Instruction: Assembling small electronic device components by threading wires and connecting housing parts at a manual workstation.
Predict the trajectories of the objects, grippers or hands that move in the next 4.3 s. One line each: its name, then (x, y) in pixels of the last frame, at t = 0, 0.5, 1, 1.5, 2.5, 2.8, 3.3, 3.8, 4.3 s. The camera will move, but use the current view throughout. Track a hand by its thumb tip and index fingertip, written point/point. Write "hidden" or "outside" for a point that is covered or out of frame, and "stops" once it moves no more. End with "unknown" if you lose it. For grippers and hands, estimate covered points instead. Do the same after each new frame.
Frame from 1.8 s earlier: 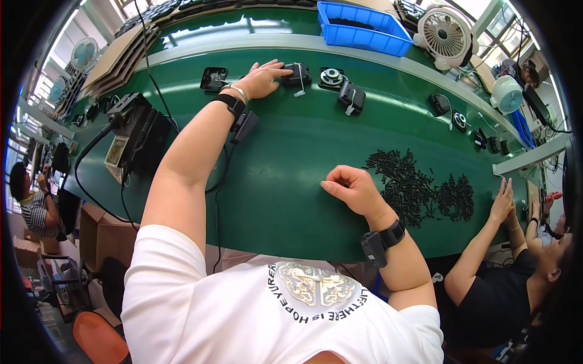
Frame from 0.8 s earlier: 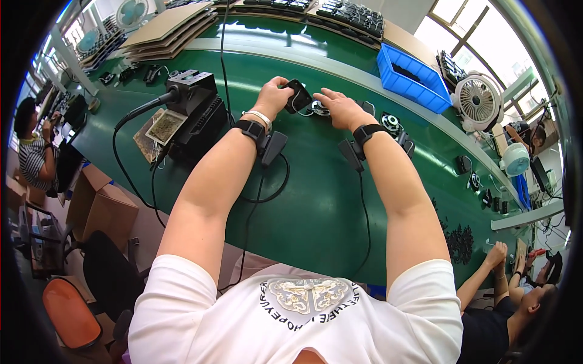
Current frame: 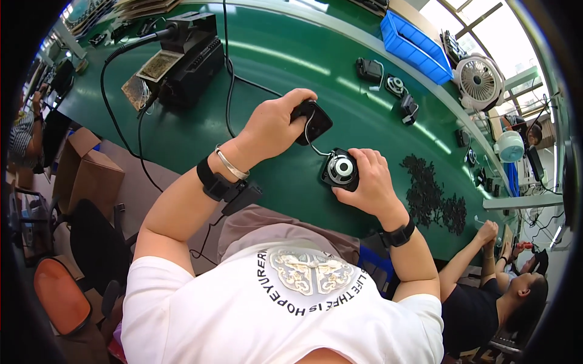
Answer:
black plastic housing cover with wire: (312, 121) (317, 182) (369, 173) (362, 182) (354, 177) (348, 175) (345, 181) (341, 180) (336, 182)
black speaker base with silver driver: (340, 169) (341, 189) (341, 189) (341, 189) (341, 189) (341, 189) hidden hidden hidden
left hand: (299, 119)/(315, 100) (317, 157)/(334, 138) (355, 179)/(363, 141) (357, 161)/(364, 159) (343, 127)/(356, 142) (351, 136)/(357, 140) (339, 170)/(338, 164) (319, 202)/(337, 149) (320, 201)/(339, 149)
right hand: (341, 187)/(350, 150) (312, 203)/(328, 185) (370, 190)/(364, 174) (359, 194)/(383, 158) (341, 190)/(355, 155) (339, 191)/(353, 158) (335, 192)/(347, 158) (337, 196)/(343, 159) (336, 199)/(341, 163)

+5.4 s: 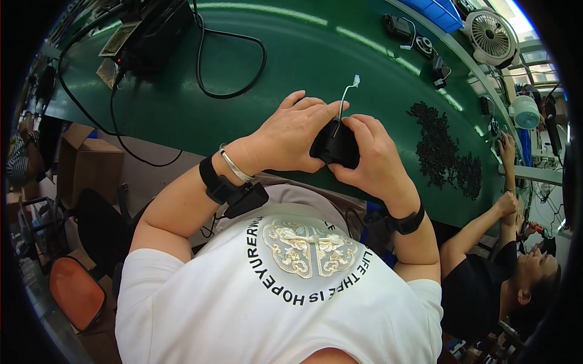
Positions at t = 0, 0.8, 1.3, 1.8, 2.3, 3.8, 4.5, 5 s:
left hand: (318, 157)/(346, 103) (332, 162)/(340, 133) (332, 171)/(346, 147) (331, 173)/(342, 151) (327, 167)/(345, 146) (326, 166)/(347, 146) stops
right hand: (337, 162)/(345, 120) (330, 154)/(353, 117) (339, 143)/(345, 117) (341, 131)/(343, 128) (345, 127)/(343, 123) (419, 141)/(423, 140) (366, 132)/(371, 130) (360, 133)/(364, 129)

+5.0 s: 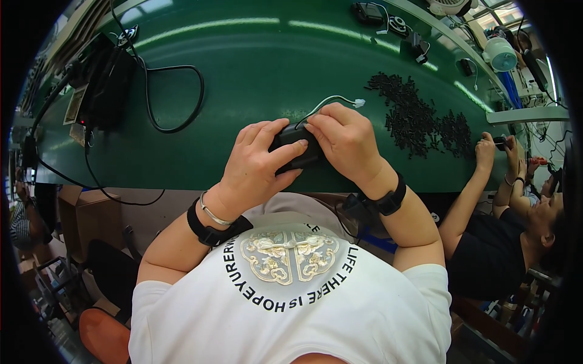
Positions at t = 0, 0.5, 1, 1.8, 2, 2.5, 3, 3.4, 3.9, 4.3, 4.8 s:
right hand: (312, 125)/(314, 120) (391, 127)/(393, 119) (386, 121)/(387, 117) (358, 137)/(362, 131) (390, 129)/(393, 127) (315, 163)/(318, 158) (301, 161)/(301, 156) (344, 141)/(350, 137) (395, 136)/(398, 127) (393, 128)/(394, 124) (295, 126)/(295, 122)

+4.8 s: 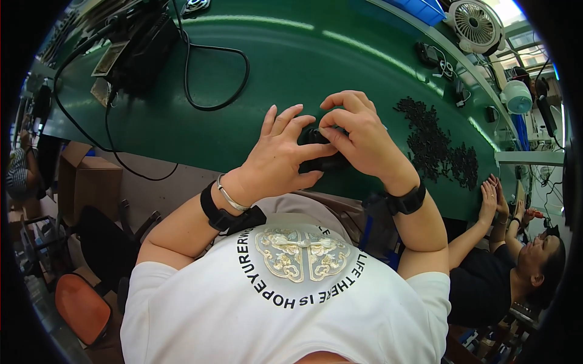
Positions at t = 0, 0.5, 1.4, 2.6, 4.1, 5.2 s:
black plastic housing cover with wire: (323, 148) (324, 148) (326, 32) (351, 1) outside outside
left hand: (313, 172)/(331, 151) (318, 173)/(335, 151) (314, 56)/(329, 30) (366, 20)/(363, 10) (379, 113)/(379, 123) (379, 114)/(380, 124)
right hand: (328, 130)/(329, 127) (348, 114)/(356, 110) (401, 87)/(395, 90) (393, 90)/(387, 94) (357, 117)/(344, 99) (357, 117)/(346, 100)

